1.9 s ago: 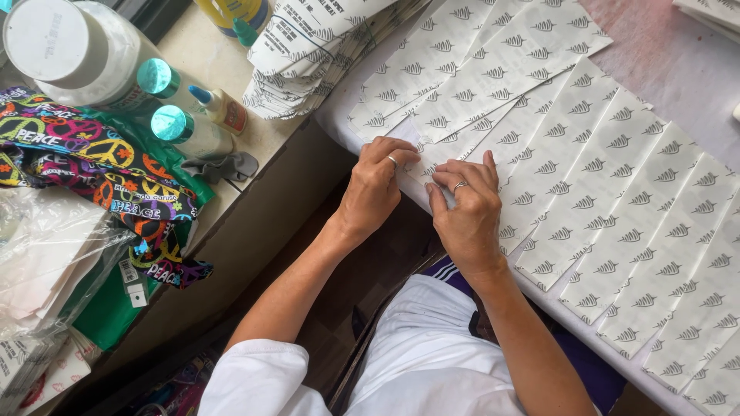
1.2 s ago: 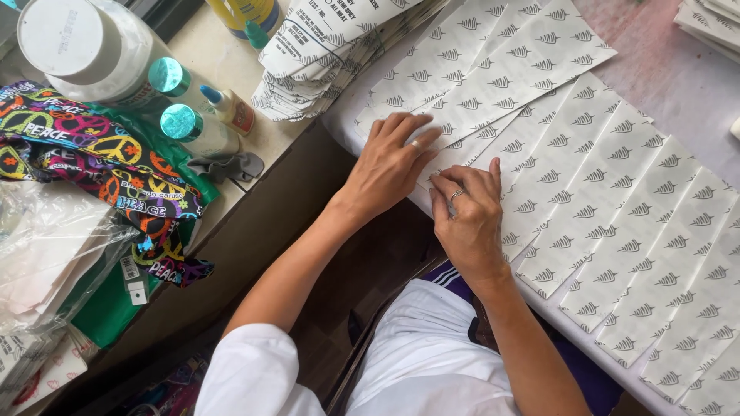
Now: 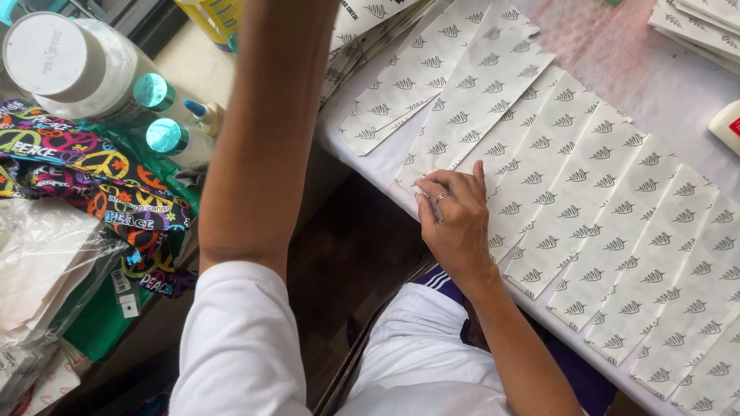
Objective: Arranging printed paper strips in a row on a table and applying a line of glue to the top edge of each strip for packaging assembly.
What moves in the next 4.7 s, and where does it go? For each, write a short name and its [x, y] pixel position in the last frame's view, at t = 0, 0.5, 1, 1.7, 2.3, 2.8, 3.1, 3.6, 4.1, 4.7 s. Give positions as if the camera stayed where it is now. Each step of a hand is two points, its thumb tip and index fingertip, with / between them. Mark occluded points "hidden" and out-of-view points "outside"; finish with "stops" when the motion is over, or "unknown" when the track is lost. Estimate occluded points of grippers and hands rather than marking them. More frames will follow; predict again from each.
printed white paper strip: [416, 72] [486, 87] [462, 83] [456, 84] [456, 86] [459, 86] [458, 81] [460, 75] stops
printed white paper strip: [476, 104] [475, 123] [489, 112] stops
left hand: [396, 9]/[377, 5] [392, 137]/[395, 135] [388, 145]/[383, 139] [370, 167]/[380, 151] [378, 159]/[376, 155] [373, 153]/[378, 150] [344, 125]/[362, 121] [327, 140]/[354, 124] [341, 140]/[346, 128] [340, 128]/[349, 119]
right hand: [419, 194]/[419, 182] [419, 191]/[418, 179] [422, 193]/[416, 179] [379, 177]/[392, 160] [384, 170]/[390, 174] [382, 168]/[390, 172] [386, 167]/[389, 156] [367, 154]/[364, 138] [350, 155]/[360, 149] [357, 148]/[361, 151]

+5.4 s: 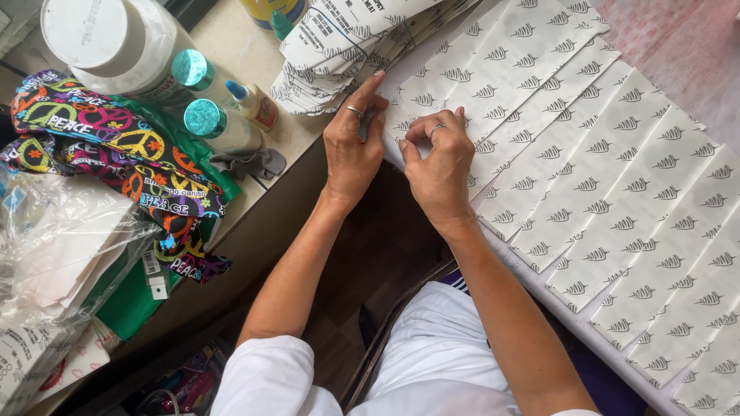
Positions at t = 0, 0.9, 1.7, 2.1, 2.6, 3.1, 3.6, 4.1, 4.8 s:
printed white paper strip: [458, 62] [465, 51] [465, 47] [465, 43] [491, 53] [491, 53] [491, 53] hidden hidden
left hand: [375, 114]/[378, 77] [392, 103]/[416, 51] [404, 89]/[413, 40] [400, 102]/[406, 30] [391, 88]/[413, 29] [495, 84]/[490, 48] outside outside outside
right hand: [403, 142]/[410, 144] [411, 117]/[417, 123] [406, 111]/[425, 116] [409, 110]/[424, 113] [421, 119]/[425, 115] outside outside outside outside

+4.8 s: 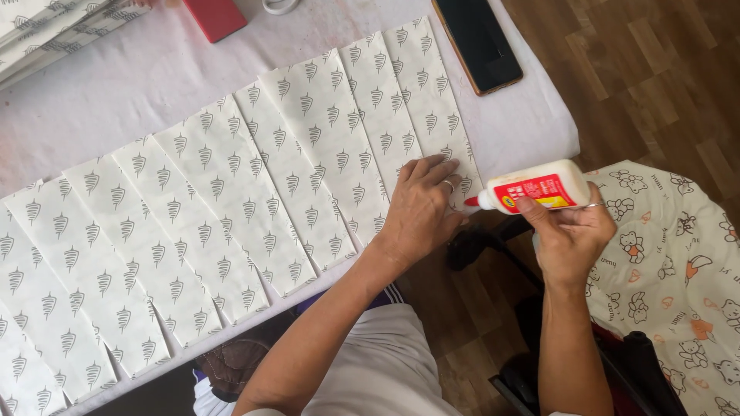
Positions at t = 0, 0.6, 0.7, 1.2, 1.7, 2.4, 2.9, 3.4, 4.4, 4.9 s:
white glue bottle with red cap: [534, 190] [567, 188] [577, 188] [541, 190] [561, 187] [553, 198] [513, 204] [522, 205] [575, 206] [502, 213]
printed white paper strip: [387, 113] [387, 113] [387, 113] [387, 113] [387, 113] [388, 126] [395, 125] [393, 127] [398, 125] [402, 131]
left hand: [463, 222]/[456, 180] [468, 213]/[458, 183] [466, 205]/[457, 180] [435, 193]/[455, 181] [443, 186]/[457, 179] [410, 197]/[408, 197] [433, 238]/[423, 191] [432, 228]/[423, 192] [410, 199]/[431, 181] [385, 230]/[381, 221]
right hand: [519, 199]/[547, 188] [553, 191]/[584, 180] [564, 193]/[600, 178] [527, 196]/[558, 183] [549, 189]/[575, 178] [542, 202]/[565, 193] [500, 214]/[527, 200] [507, 209]/[536, 198] [564, 209]/[587, 204] [495, 219]/[518, 200]

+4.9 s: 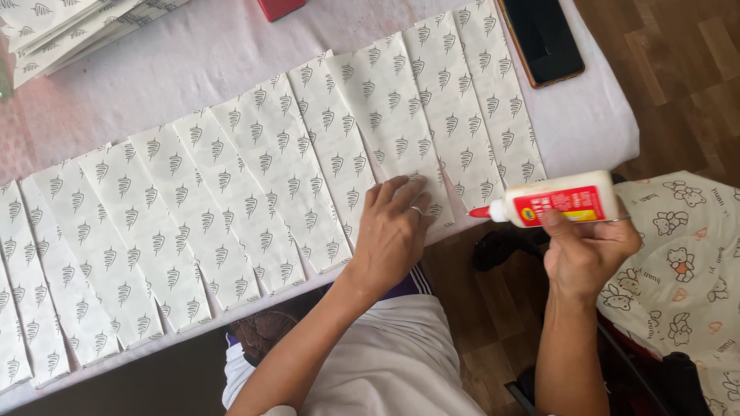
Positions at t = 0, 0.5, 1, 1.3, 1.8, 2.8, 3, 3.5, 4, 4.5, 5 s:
white glue bottle with red cap: [555, 203] [485, 214] [514, 212] [501, 213] [576, 212] [428, 229] [447, 225] [431, 229] [532, 218] [524, 212] [464, 221]
printed white paper strip: [335, 144] [335, 144] [335, 144] [335, 144] [335, 144] [346, 148] [342, 149] [344, 149] [351, 144] [355, 152] [355, 152]
printed white paper strip: [286, 173] [286, 173] [286, 173] [286, 173] [286, 173] [286, 173] [286, 173] [286, 173] [286, 173] [288, 176] [314, 168]
left hand: [428, 212]/[425, 203] [432, 245]/[431, 196] [427, 219]/[430, 198] [412, 211]/[429, 197] [417, 201]/[433, 188] [388, 268]/[390, 221] [392, 257]/[390, 219] [372, 238]/[390, 221] [374, 228]/[401, 208] [312, 238]/[316, 223] [344, 242]/[344, 233]
right hand: [545, 209]/[573, 192] [479, 231]/[504, 208] [504, 219]/[529, 205] [490, 222]/[516, 203] [568, 216]/[595, 205] [425, 245]/[443, 223] [443, 240]/[462, 217] [425, 245]/[444, 222] [526, 223]/[550, 204] [516, 221]/[539, 206] [459, 229]/[478, 206]

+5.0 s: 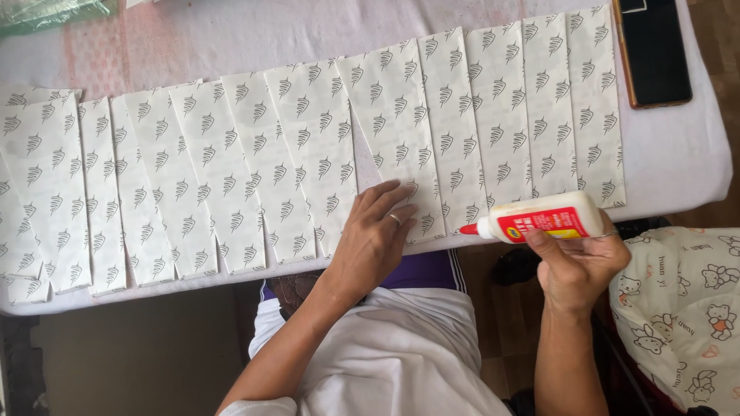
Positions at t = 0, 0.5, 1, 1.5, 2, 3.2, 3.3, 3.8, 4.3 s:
white glue bottle with red cap: [540, 221] [507, 219] [511, 221] [469, 227] [478, 283] [531, 290] [543, 285] [585, 267] [591, 265]
printed white paper strip: [397, 139] [395, 137] [393, 138] [393, 137] [374, 136] [398, 142] stops
left hand: [413, 218]/[413, 209] [419, 246]/[412, 219] [419, 240]/[412, 214] [403, 227]/[411, 214] [385, 225]/[391, 211] [406, 224]/[412, 216] [405, 224]/[409, 214] [395, 221]/[397, 216] [410, 217]/[417, 203]
right hand: [533, 227]/[558, 209] [497, 229]/[520, 214] [501, 237]/[528, 218] [463, 242]/[487, 220] [475, 296]/[467, 240] [523, 301]/[528, 240] [532, 302]/[543, 231] [574, 282]/[604, 248] [580, 277]/[613, 251]

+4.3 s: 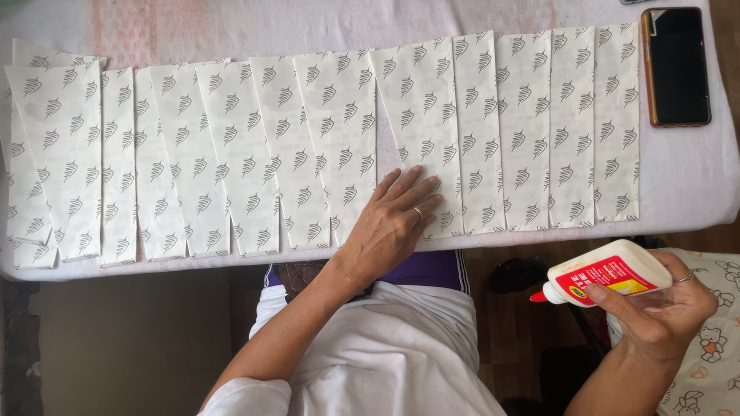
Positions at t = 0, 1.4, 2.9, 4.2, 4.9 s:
white glue bottle with red cap: [605, 275] [511, 228] [502, 231] [431, 222] [433, 225]
printed white paper strip: [342, 146] [378, 145] stops
printed white paper strip: [289, 153] [289, 153] [289, 153] [330, 148] [328, 148]
left hand: [431, 214]/[439, 200] [394, 235]/[388, 222] [374, 225]/[385, 219] [352, 250]/[349, 221] [350, 242]/[346, 222]
right hand: [593, 286]/[627, 263] [505, 235]/[540, 215] [497, 236]/[525, 223] [427, 236]/[452, 213] [428, 240]/[454, 218]

